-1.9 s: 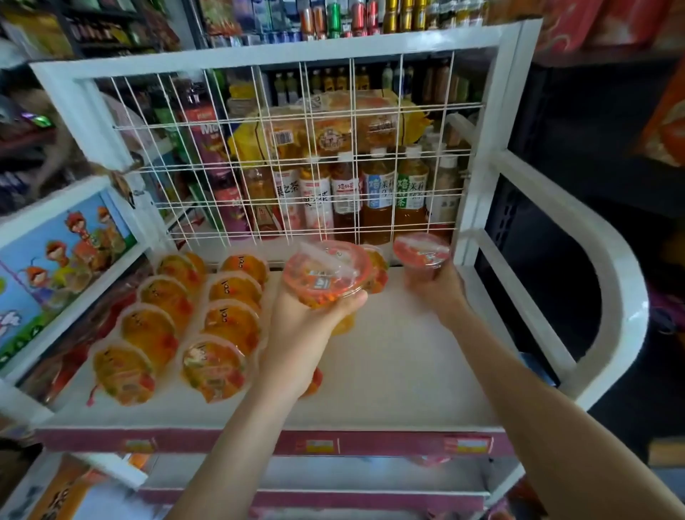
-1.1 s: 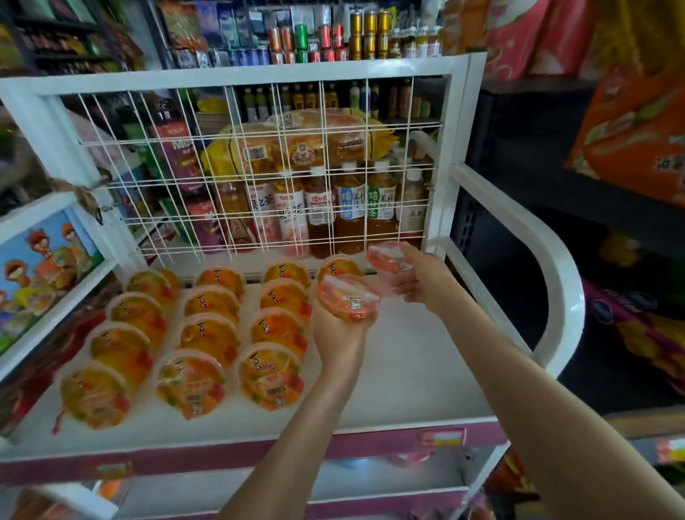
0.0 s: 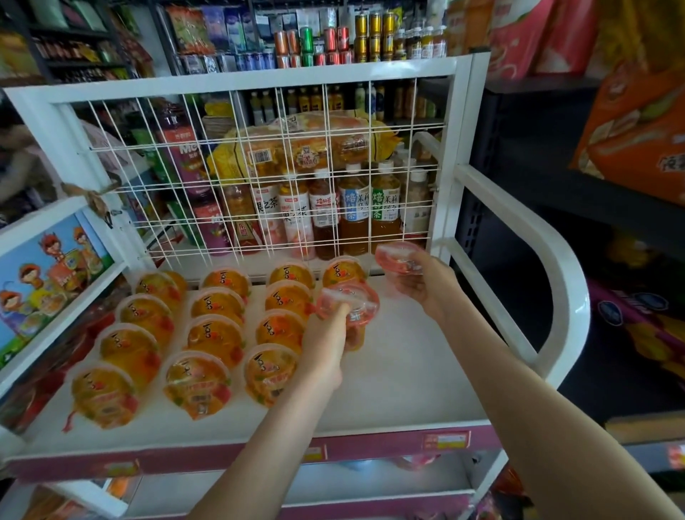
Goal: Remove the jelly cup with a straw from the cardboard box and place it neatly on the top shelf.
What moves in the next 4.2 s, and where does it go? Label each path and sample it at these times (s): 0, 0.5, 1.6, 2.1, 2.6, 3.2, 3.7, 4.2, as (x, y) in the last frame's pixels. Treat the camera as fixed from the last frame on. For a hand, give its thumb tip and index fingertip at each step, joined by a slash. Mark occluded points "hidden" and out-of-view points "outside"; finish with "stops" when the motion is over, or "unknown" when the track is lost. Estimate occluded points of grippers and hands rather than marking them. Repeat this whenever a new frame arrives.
red-lidded orange jelly cup with straw: (348, 310) (365, 305) (409, 296) stops
left hand: (353, 301)/(352, 305) (367, 299)/(363, 294) (395, 340)/(385, 316) outside outside outside outside outside
right hand: (406, 256)/(404, 258) (396, 308)/(389, 284) (412, 339)/(430, 311) outside outside outside outside outside

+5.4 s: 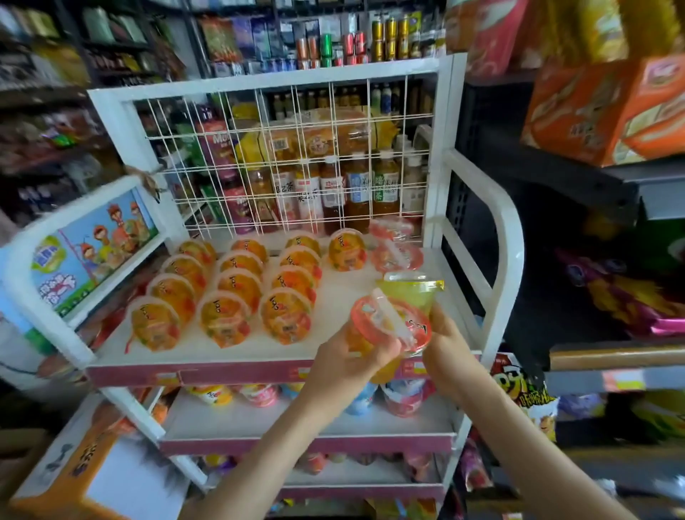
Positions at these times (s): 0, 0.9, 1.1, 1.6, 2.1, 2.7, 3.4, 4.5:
red-lidded orange jelly cup with straw: (387, 332) (353, 293) (354, 278) (345, 265) (348, 261) (338, 265) (345, 262) (345, 262)
green jelly cup with straw: (410, 294) (405, 301) (397, 298) (399, 305) stops
left hand: (402, 343)/(401, 330) (357, 272)/(347, 289) (367, 261)/(354, 263) (350, 258)/(355, 247) (329, 284)/(313, 254) (316, 275)/(308, 255) outside outside
right hand: (394, 326)/(394, 300) (390, 334)/(412, 263) (381, 304)/(395, 236) (339, 280)/(330, 224) (333, 274)/(333, 237) (323, 272)/(325, 233) outside/(365, 501) outside

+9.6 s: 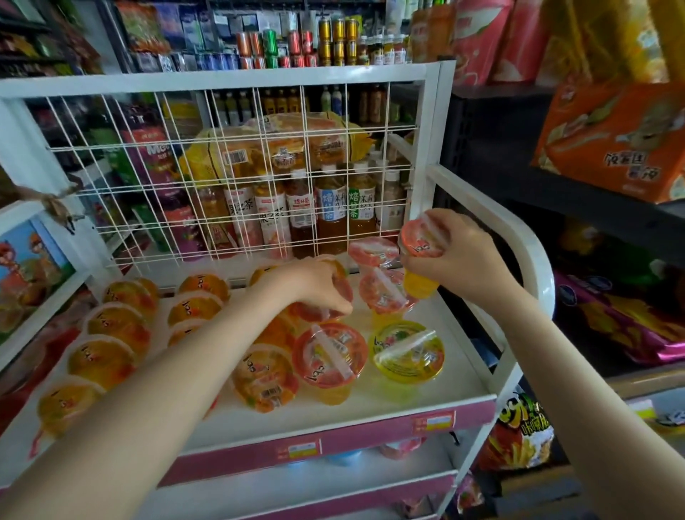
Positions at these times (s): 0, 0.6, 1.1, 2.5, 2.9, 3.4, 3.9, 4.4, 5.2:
red-lidded orange jelly cup with straw: (385, 295) (392, 291) (380, 300) (378, 294) (374, 293) (370, 298) (368, 302) (364, 312) (364, 312)
red-lidded orange jelly cup with straw: (424, 251) (429, 261) (426, 271) (415, 288) (415, 290) (421, 289) stops
red-lidded orange jelly cup with straw: (330, 361) (330, 361) (330, 361) (330, 361) (330, 361) (330, 361) (330, 361) (330, 360) (316, 366)
left hand: (352, 308)/(329, 300) (425, 314)/(386, 291) (397, 314)/(382, 276) (395, 312)/(377, 274) (385, 309)/(376, 264) (333, 311)/(326, 273) (325, 309)/(325, 277) (282, 336)/(277, 311) (263, 337)/(256, 347)
right hand: (400, 257)/(422, 209) (403, 269)/(430, 216) (405, 275)/(430, 226) (403, 287)/(411, 258) (404, 295)/(406, 264) (362, 311)/(356, 259) (360, 315)/(352, 278) (320, 401)/(304, 319) (317, 402)/(296, 326)

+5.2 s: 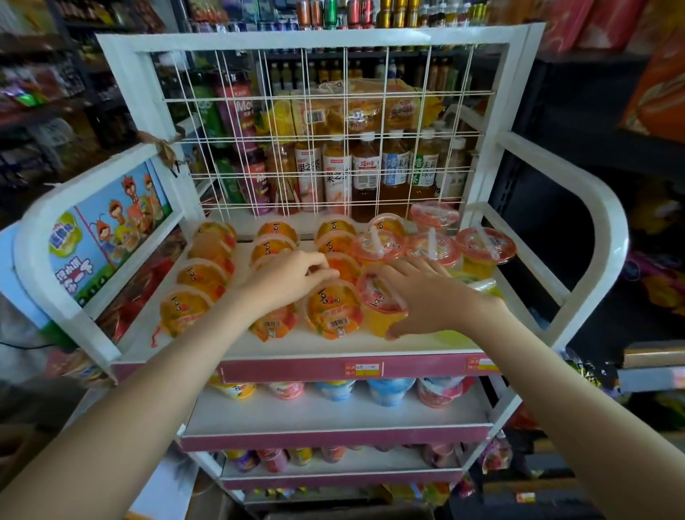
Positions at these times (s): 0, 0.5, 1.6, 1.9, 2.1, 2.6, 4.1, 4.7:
red-lidded orange jelly cup with straw: hidden hidden hidden hidden hidden outside outside (506, 478)
left hand: (339, 272)/(330, 281) (332, 252)/(330, 256) (350, 240)/(350, 231) (386, 319)/(387, 307) (372, 452)/(368, 437) outside outside (378, 441)/(461, 483)
right hand: (383, 331)/(366, 266) (380, 258)/(366, 236) (386, 244)/(387, 228) (400, 338)/(392, 320) (401, 456)/(398, 435) outside outside (468, 495)/(460, 447)

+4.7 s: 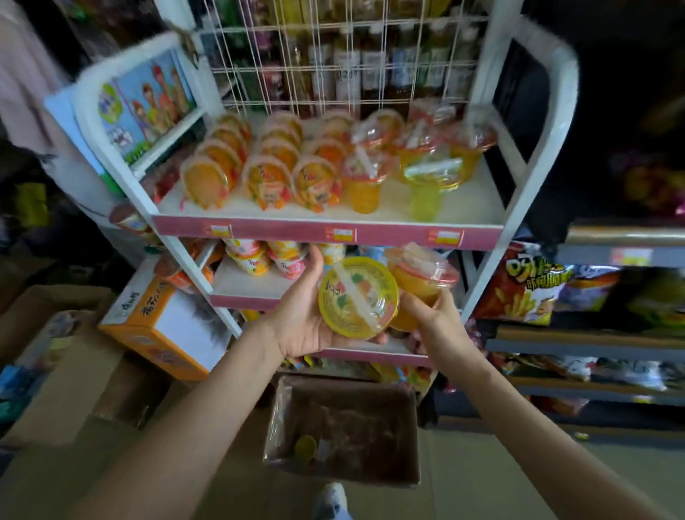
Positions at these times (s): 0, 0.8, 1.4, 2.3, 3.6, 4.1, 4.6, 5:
green jelly cup with straw: (358, 298) (316, 122) (305, 69) (331, 103) (339, 84) (354, 87) (319, 77) (317, 89)
red-lidded orange jelly cup with straw: (420, 281) (405, 148) (474, 122) (485, 161) (490, 164) (486, 168) (481, 168) (479, 169)
left hand: (327, 246)/(388, 286) (331, 110)/(365, 162) (319, 81)/(348, 104) (341, 108)/(368, 149) (352, 98)/(382, 130) (365, 92)/(391, 126) (325, 79)/(358, 109) (326, 88)/(355, 119)
right hand: (390, 292)/(401, 275) (374, 157)/(378, 155) (436, 144)/(456, 118) (454, 176)/(472, 151) (453, 177)/(488, 155) (457, 176)/(480, 162) (461, 181)/(478, 175) (459, 195)/(483, 188)

